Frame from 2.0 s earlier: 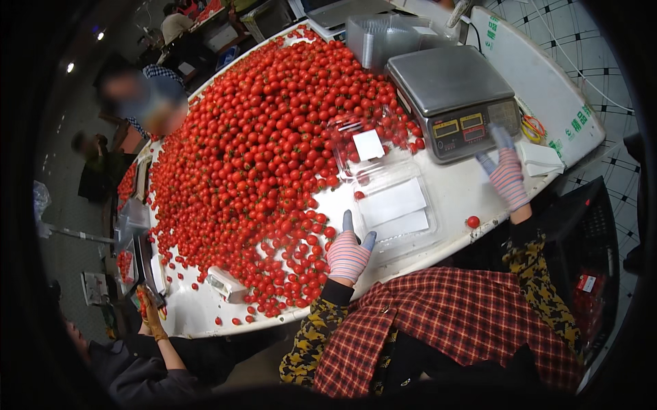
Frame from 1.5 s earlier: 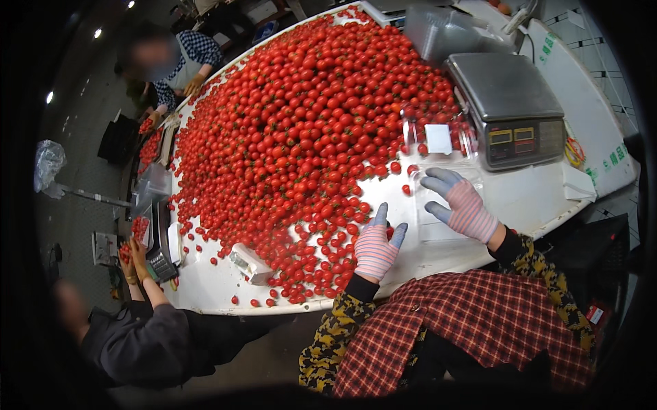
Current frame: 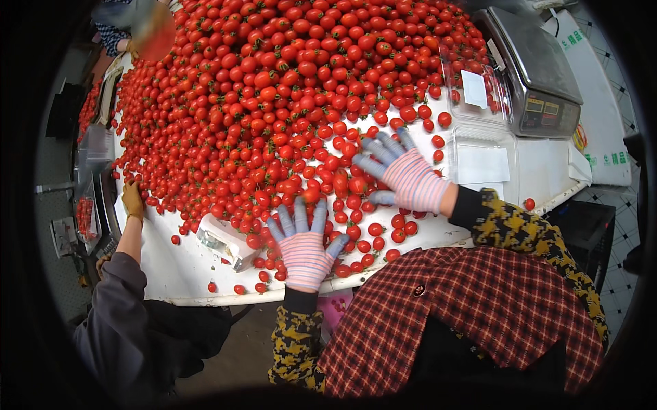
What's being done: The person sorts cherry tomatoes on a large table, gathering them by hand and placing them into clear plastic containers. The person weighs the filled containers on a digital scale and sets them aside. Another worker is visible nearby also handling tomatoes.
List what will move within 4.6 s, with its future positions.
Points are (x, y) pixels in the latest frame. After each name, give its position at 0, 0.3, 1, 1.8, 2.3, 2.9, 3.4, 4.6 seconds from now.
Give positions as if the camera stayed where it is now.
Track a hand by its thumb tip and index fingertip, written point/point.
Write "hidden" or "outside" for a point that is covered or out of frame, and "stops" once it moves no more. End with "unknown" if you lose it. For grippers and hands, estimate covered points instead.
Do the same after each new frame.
left hand: (346, 239)/(320, 201) (308, 258)/(279, 234) (330, 282)/(314, 268) (325, 283)/(309, 269) (322, 282)/(308, 267) (325, 284)/(311, 270) (290, 249)/(302, 219) (287, 275)/(299, 263)
right hand: (372, 201)/(357, 158) (349, 130)/(343, 88) (318, 241)/(284, 224) (375, 270)/(350, 262) (337, 199)/(317, 167) (331, 64)/(321, 53) (327, 214)/(311, 204) (380, 203)/(366, 186)

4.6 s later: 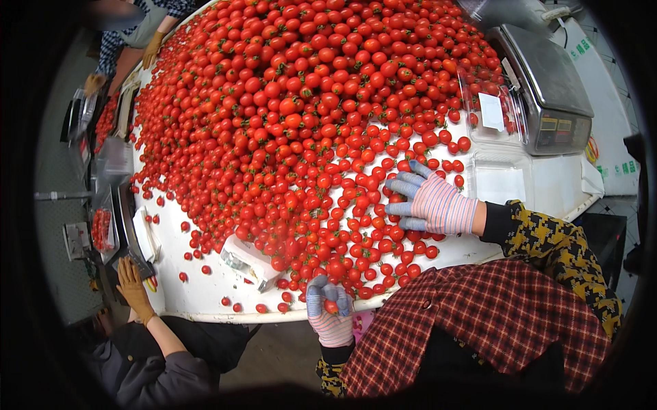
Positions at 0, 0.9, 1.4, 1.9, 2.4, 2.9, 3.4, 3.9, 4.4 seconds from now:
handful of cherry tomatoes: hidden hidden hidden hidden (370, 234) (476, 192) (503, 190) stops
left hand: (309, 289)/(321, 279) (328, 325)/(311, 328) (330, 236)/(310, 221) (342, 282)/(352, 263) (340, 221)/(368, 205) (462, 167)/(479, 169) (366, 264)/(375, 251) (330, 231)/(362, 212) (378, 191)/(395, 178)
right hand: (402, 225)/(390, 208) (429, 251)/(407, 229) (380, 224)/(362, 198) (380, 193)/(374, 162) (362, 225)/(361, 212) (482, 176)/(479, 164) (423, 206)/(417, 185) (352, 209)/(350, 187) (393, 202)/(388, 188)

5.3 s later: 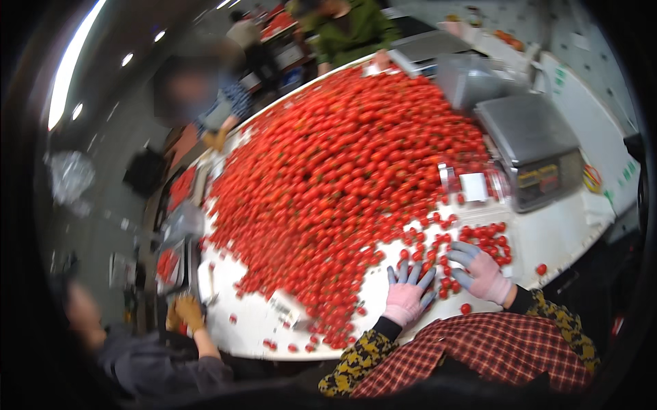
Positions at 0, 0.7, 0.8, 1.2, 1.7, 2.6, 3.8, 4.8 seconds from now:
handful of cherry tomatoes: hidden hidden hidden hidden (385, 285) (474, 250) hidden hidden
left hand: (434, 294)/(431, 269) (380, 308)/(364, 286) (376, 304)/(357, 282) (384, 310)/(370, 290) (354, 287)/(376, 275) (467, 246)/(461, 244) (419, 313)/(417, 288) (347, 305)/(363, 292)
right hand: (454, 273)/(449, 256) (408, 286)/(394, 271) (408, 272)/(395, 252) (393, 266)/(387, 241) (381, 264)/(380, 248) (482, 243)/(481, 231) (525, 260)/(526, 245) (368, 257)/(364, 246)

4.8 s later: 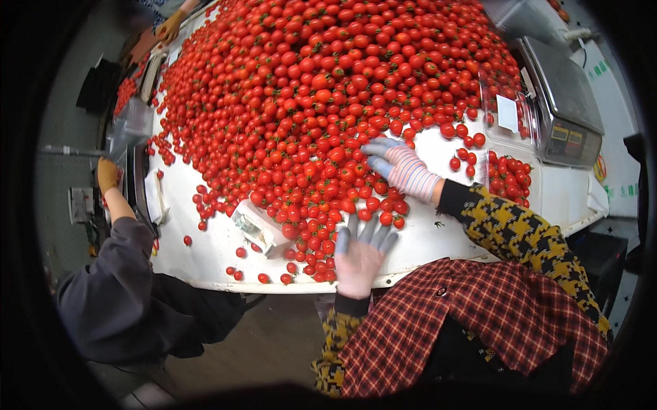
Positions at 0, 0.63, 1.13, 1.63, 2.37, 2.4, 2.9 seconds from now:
handful of cherry tomatoes: (378, 200) (422, 198) hidden hidden hidden hidden hidden
small handful of cherry tomatoes: hidden hidden hidden hidden (365, 239) (366, 243) (369, 263)
left hand: (338, 228)/(358, 211) (405, 172)/(427, 167) (466, 192)/(456, 166) (391, 214)/(390, 192) (360, 217)/(368, 208) (351, 222)/(365, 214) (355, 248)/(367, 240)
right hand: (370, 165)/(364, 150) (430, 181)/(423, 171) (544, 194)/(543, 181) (511, 192)/(513, 174) (435, 234)/(429, 214) (426, 237)/(418, 217) (385, 157)/(378, 133)

